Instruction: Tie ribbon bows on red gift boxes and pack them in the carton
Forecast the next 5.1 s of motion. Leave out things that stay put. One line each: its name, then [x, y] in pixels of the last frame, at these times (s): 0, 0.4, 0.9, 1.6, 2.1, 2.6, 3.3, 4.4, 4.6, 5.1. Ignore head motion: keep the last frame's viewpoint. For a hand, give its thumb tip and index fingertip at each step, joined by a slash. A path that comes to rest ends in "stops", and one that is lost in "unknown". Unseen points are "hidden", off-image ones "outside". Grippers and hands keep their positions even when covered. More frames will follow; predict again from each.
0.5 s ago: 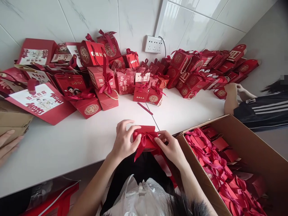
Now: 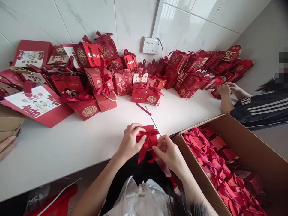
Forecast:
red gift box with ribbon bow and gold cord: [148, 139] [146, 139] [146, 139] [194, 132] outside [217, 133] hidden hidden hidden hidden
red gift box with gold emblem and cord: [153, 97] [153, 97] [153, 97] [153, 97] [153, 97] [153, 97] [153, 97] [141, 131] stops
left hand: [144, 135]/[146, 133] [139, 131]/[132, 139] [133, 127]/[132, 134] [145, 133]/[146, 136] [183, 147]/[187, 148] [181, 148]/[190, 147] [162, 138]/[170, 136] [140, 138]/[133, 137] [136, 131]/[134, 134] [133, 123]/[133, 123]
right hand: [153, 147]/[159, 146] [153, 126]/[160, 135] [158, 148]/[156, 130] [207, 133]/[184, 127] [271, 179]/outside [212, 136]/[225, 133] [178, 98]/[180, 94] [146, 122]/[148, 117] [144, 119]/[149, 122] [155, 119]/[154, 128]

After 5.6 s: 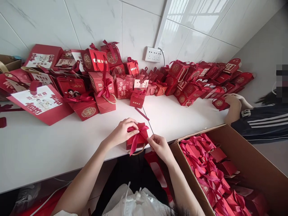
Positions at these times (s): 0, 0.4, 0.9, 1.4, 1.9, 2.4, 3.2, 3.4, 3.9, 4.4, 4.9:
red gift box with gold emblem and cord: [137, 136] [138, 137] [137, 136] [136, 137] [137, 136] [136, 138] [135, 138] [136, 138] [140, 137] [175, 134] [244, 165]
left hand: [139, 130]/[138, 131] [139, 131]/[139, 133] [130, 127]/[125, 132] [129, 128]/[125, 136] [135, 139]/[128, 136] [135, 149]/[126, 163] [131, 132]/[124, 137] [130, 129]/[124, 135] [133, 129]/[127, 136] [143, 132]/[141, 138] [159, 137]/[157, 140]
right hand: [146, 137]/[150, 145] [146, 144]/[150, 153] [145, 128]/[148, 136] [146, 131]/[148, 138] [146, 133]/[147, 139] [144, 135]/[147, 143] [144, 138]/[146, 145] [145, 137]/[147, 144] [141, 146]/[147, 131] [188, 136]/[180, 131] [239, 168]/[254, 169]

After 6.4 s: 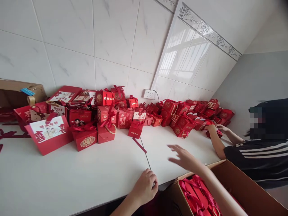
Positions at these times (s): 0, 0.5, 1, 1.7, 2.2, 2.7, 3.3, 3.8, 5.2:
small red gift box with gold lettering: [135, 130] [133, 130] [109, 165] [109, 164] [110, 164] [111, 168] [112, 169] [112, 169] [114, 173]
left hand: [155, 183]/[157, 187] [127, 173]/[127, 168] [94, 161]/[91, 159] [106, 166]/[105, 153] [108, 167]/[104, 161] [110, 165]/[108, 162] [107, 161]/[104, 158] [105, 160]/[97, 172] [115, 168]/[114, 169]
right hand: [169, 160]/[166, 148] [132, 131]/[142, 122] [128, 171]/[128, 161] [119, 150]/[121, 152] [120, 153]/[122, 159] [119, 166]/[126, 175] [123, 172]/[128, 185] [122, 157]/[126, 167] [113, 189]/[111, 211]

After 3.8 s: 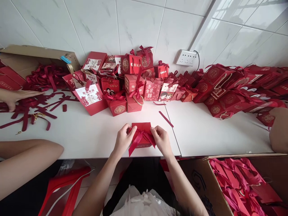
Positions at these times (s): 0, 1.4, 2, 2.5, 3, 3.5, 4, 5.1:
small red gift box with gold lettering: [142, 135] [144, 139] [145, 138] [144, 138] [145, 138] [145, 138] [168, 130] [237, 196]
left hand: [135, 127]/[130, 134] [144, 134]/[143, 135] [145, 135]/[144, 135] [139, 131]/[132, 138] [136, 130]/[134, 132] [133, 129]/[131, 129] [131, 132]/[130, 130] [199, 180]/[217, 182]
right hand: [151, 127]/[155, 136] [145, 150]/[143, 163] [144, 154]/[145, 166] [158, 124]/[161, 138] [155, 136]/[158, 142] [160, 139]/[159, 135] [183, 136]/[176, 122] [243, 203]/[243, 192]

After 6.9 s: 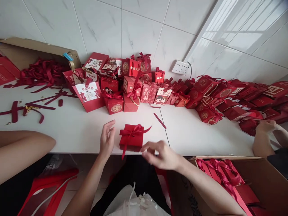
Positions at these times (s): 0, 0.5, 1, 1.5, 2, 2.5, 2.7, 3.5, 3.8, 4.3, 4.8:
red gift box with gold emblem and bow: [132, 137] [134, 138] [143, 142] [151, 138] [151, 138] [151, 139] [152, 139] [153, 141] [153, 142] [155, 143] [155, 144]
left hand: [114, 126]/[114, 122] [131, 136]/[131, 123] [138, 143]/[134, 131] [140, 131]/[134, 138] [146, 131]/[143, 135] [145, 129]/[143, 132] [145, 129]/[143, 131] [147, 137]/[143, 131] [148, 140]/[144, 134] [147, 139]/[143, 141] [144, 135]/[142, 142]
right hand: [142, 153]/[139, 152] [145, 141]/[152, 150] [145, 154]/[145, 163] [162, 140]/[166, 150] [158, 131]/[159, 135] [160, 138]/[162, 144] [162, 137]/[163, 144] [156, 146]/[158, 127] [162, 139]/[160, 128] [165, 155]/[162, 132] [159, 162]/[163, 129]

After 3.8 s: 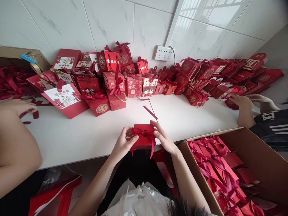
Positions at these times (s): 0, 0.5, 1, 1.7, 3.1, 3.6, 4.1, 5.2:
red gift box with gold emblem and bow: [144, 136] [145, 137] [146, 138] [239, 164] hidden hidden hidden hidden
red gift box with gold emblem and cord: [197, 97] [197, 97] [197, 97] [197, 97] hidden [219, 133] [252, 196] hidden
left hand: [138, 135]/[134, 130] [137, 134]/[134, 137] [135, 131]/[134, 138] [186, 154]/[189, 151] unknown
right hand: [152, 132]/[149, 121] [156, 147]/[152, 125] [152, 154]/[153, 121] [266, 173]/[244, 163] unknown

